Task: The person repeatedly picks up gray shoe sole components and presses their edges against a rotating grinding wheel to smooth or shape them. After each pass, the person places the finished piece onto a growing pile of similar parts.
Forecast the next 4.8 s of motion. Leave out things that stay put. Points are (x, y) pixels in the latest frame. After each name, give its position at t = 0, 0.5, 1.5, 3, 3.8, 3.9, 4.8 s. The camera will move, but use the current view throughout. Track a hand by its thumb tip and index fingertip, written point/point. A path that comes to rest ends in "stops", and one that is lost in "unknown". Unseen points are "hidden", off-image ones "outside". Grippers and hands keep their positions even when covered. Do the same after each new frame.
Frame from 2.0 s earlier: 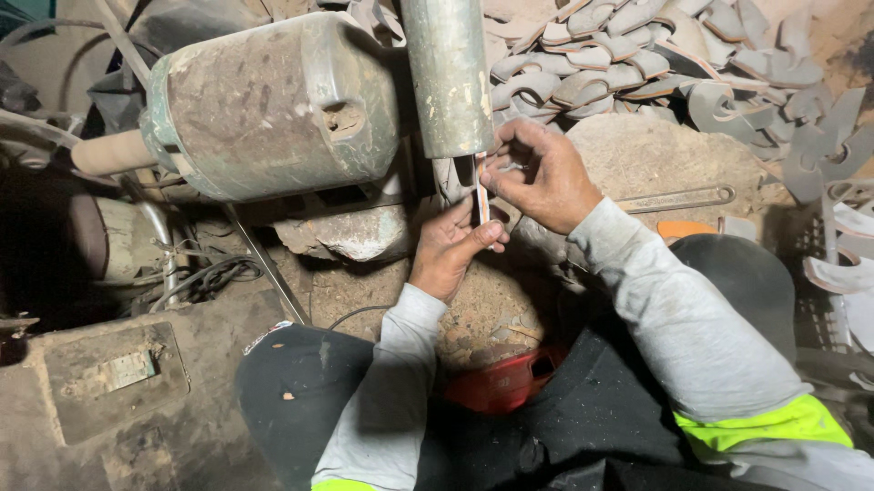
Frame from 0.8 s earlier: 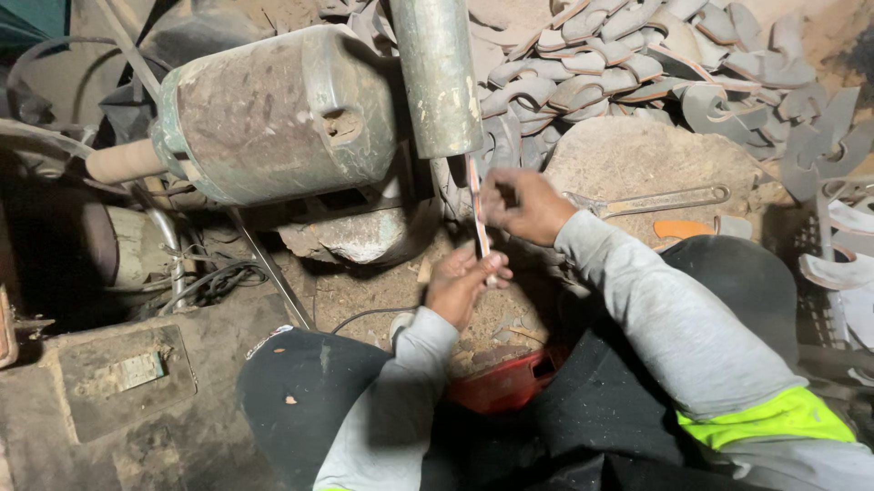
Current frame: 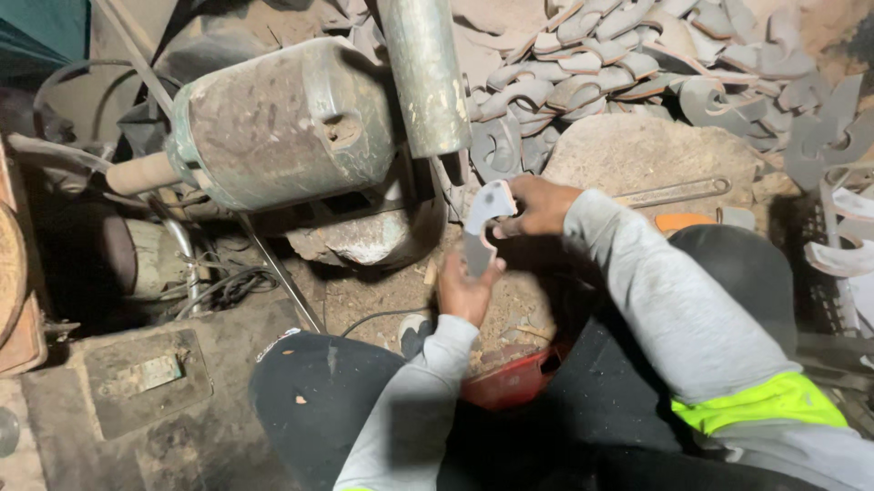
gray curved sole piece with orange-striped edge: (479, 218) (480, 203) (480, 208) (486, 164) (490, 174) (489, 172) (482, 193)
left hand: (501, 261)/(470, 238) (478, 241)/(450, 219) (471, 239)/(448, 220) (501, 221)/(491, 186) (501, 226)/(483, 190) (501, 226)/(482, 187) (494, 242)/(500, 219)
right hand: (495, 236)/(487, 214) (514, 211)/(510, 182) (515, 220)/(504, 205) (492, 180)/(491, 157) (494, 188)/(490, 158) (495, 189)/(492, 156) (486, 202)/(488, 187)

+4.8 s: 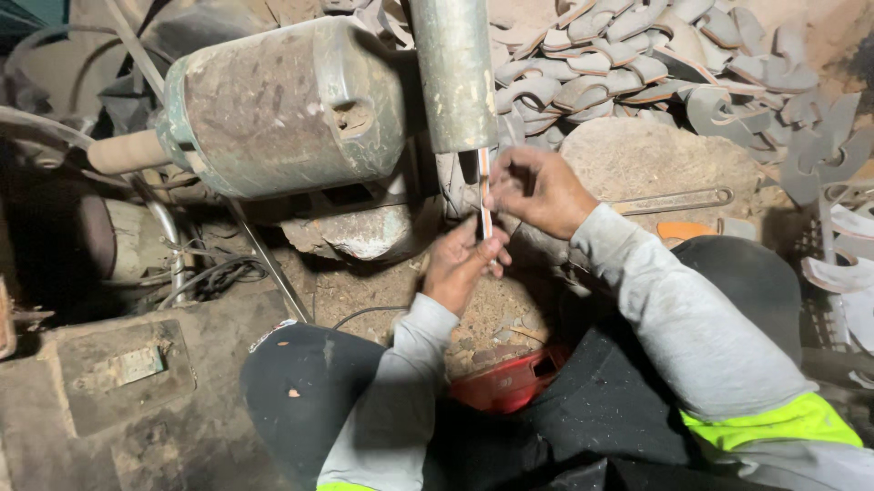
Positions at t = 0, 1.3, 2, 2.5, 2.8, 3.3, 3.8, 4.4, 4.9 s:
gray curved sole piece with white-striped edge: hidden hidden hidden hidden (495, 189) (482, 170) (490, 194) (490, 191) (492, 200)
left hand: (496, 242)/(502, 218) (238, 400)/(182, 395) (483, 274)/(480, 258) (473, 314)/(468, 292) (477, 310)/(469, 287) (481, 244)/(468, 231) (504, 231)/(510, 232) (527, 233)/(534, 235) (534, 244)/(538, 245)
right hand: (489, 200)/(492, 185) (489, 220)/(488, 204) (486, 180)/(484, 169) (484, 196)/(486, 165) (480, 205)/(498, 181) (468, 171)/(478, 173) (493, 175)/(510, 184) (484, 150)/(483, 152) (488, 161)/(502, 167)

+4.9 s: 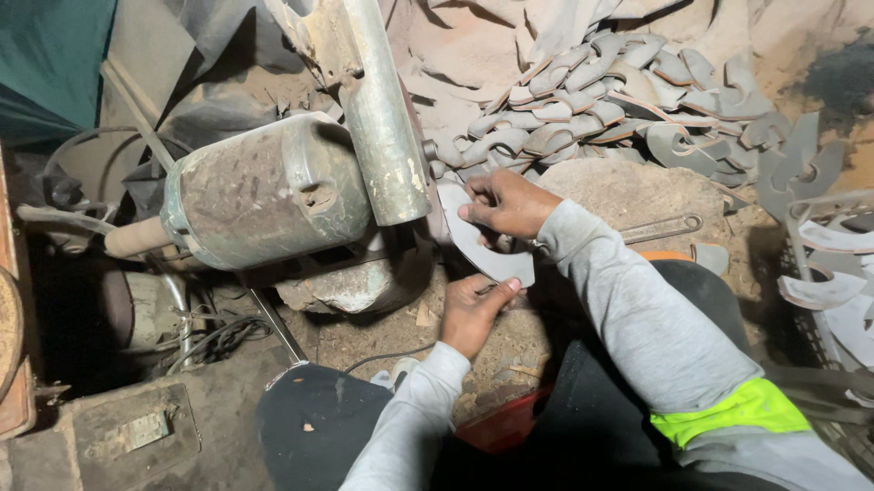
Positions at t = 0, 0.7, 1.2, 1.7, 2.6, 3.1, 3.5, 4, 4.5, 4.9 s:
gray curved sole piece with white-striped edge: (471, 245) (466, 216) (472, 240) (473, 240) (488, 222) (478, 225) (479, 232) (474, 220) (505, 233) (487, 214)
left hand: (515, 283)/(520, 284) (498, 250)/(510, 256) (521, 287)/(523, 297) (509, 280)/(515, 276) (492, 267)/(493, 262) (478, 267)/(490, 269) (483, 278)/(492, 282) (472, 264)/(486, 263) (543, 266)/(551, 268) (550, 249)/(546, 275)
right hand: (463, 211)/(477, 215) (453, 177)/(470, 185) (463, 211)/(474, 215) (464, 202)/(459, 201) (471, 192)/(462, 184) (455, 192)/(453, 188) (457, 201)/(452, 191) (453, 191)/(461, 190) (474, 216)/(486, 218) (466, 203)/(473, 197)

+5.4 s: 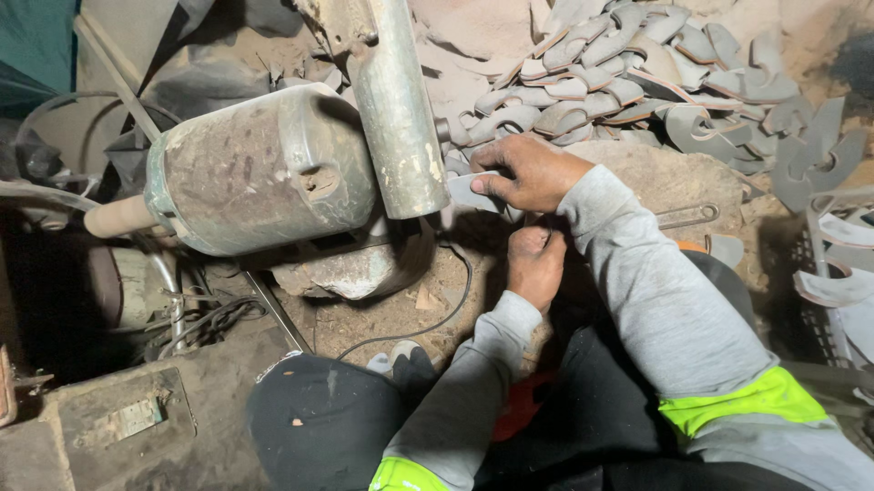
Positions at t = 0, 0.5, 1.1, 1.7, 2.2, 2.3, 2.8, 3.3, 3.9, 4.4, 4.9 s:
gray curved sole piece with white-striped edge: (492, 196) (496, 208) (479, 202) (486, 208) (500, 257) (508, 240) (498, 198) (494, 198) (506, 218) (482, 209) (486, 175)
left hand: (559, 235)/(553, 259) (530, 244)/(545, 244) (475, 243)/(467, 229) (519, 260)/(506, 230) (471, 234)/(519, 257) (477, 242)/(524, 258) (541, 250)/(552, 252) (539, 248)/(556, 250) (517, 274)/(507, 256) (537, 244)/(541, 239) (582, 161)/(598, 146)
right hand: (474, 188)/(480, 177) (475, 174)/(475, 160) (488, 184)/(479, 172) (481, 178)/(492, 180) (514, 257)/(494, 242) (512, 239)/(504, 225) (475, 171)/(470, 160) (472, 169)/(473, 156) (492, 193)/(496, 183) (481, 187)/(504, 189) (476, 185)/(486, 171)

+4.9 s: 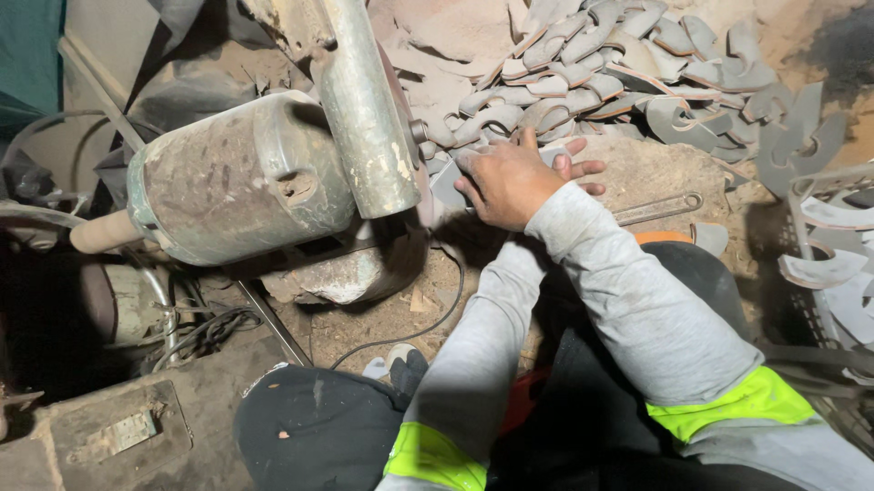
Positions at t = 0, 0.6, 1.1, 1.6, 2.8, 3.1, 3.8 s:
gray curved sole piece with white-striped edge: (471, 175) (459, 173) (447, 174) (444, 147) (461, 231) (461, 223) (452, 195)
left hand: (566, 157)/(581, 141) (542, 209)/(543, 205) (504, 241)/(489, 255) (476, 216)/(484, 216) (451, 271)/(446, 261) (468, 266)/(468, 262) (492, 225)/(509, 225)
right hand: (461, 185)/(471, 171) (462, 180)/(468, 160) (452, 178)/(466, 166) (447, 144)/(455, 138) (499, 211)/(477, 203) (491, 198)/(476, 189) (446, 153)/(448, 139)

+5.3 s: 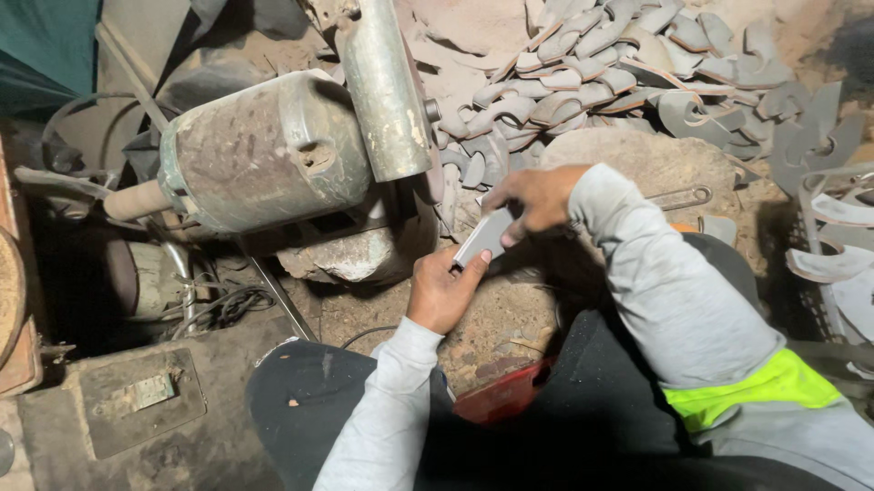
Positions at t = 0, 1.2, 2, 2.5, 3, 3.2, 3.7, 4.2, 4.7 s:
gray curved sole piece with white-striped edge: (483, 237) (496, 245) (456, 169) (454, 163) (454, 163) (453, 163) (456, 198) (467, 197) (462, 204)
left hand: (486, 257)/(482, 257) (434, 228)/(478, 250) (468, 221)/(465, 213) (464, 217)/(464, 210) (464, 215)/(465, 209) (463, 218)/(463, 209) (474, 250)/(468, 218) (478, 247)/(453, 213) (483, 254)/(462, 217)
right hand: (509, 246)/(492, 225) (498, 253)/(503, 234) (463, 184)/(466, 160) (457, 182)/(461, 155) (457, 180)/(460, 155) (458, 181)/(461, 156) (464, 214)/(467, 196) (477, 212)/(474, 192) (472, 223)/(469, 193)

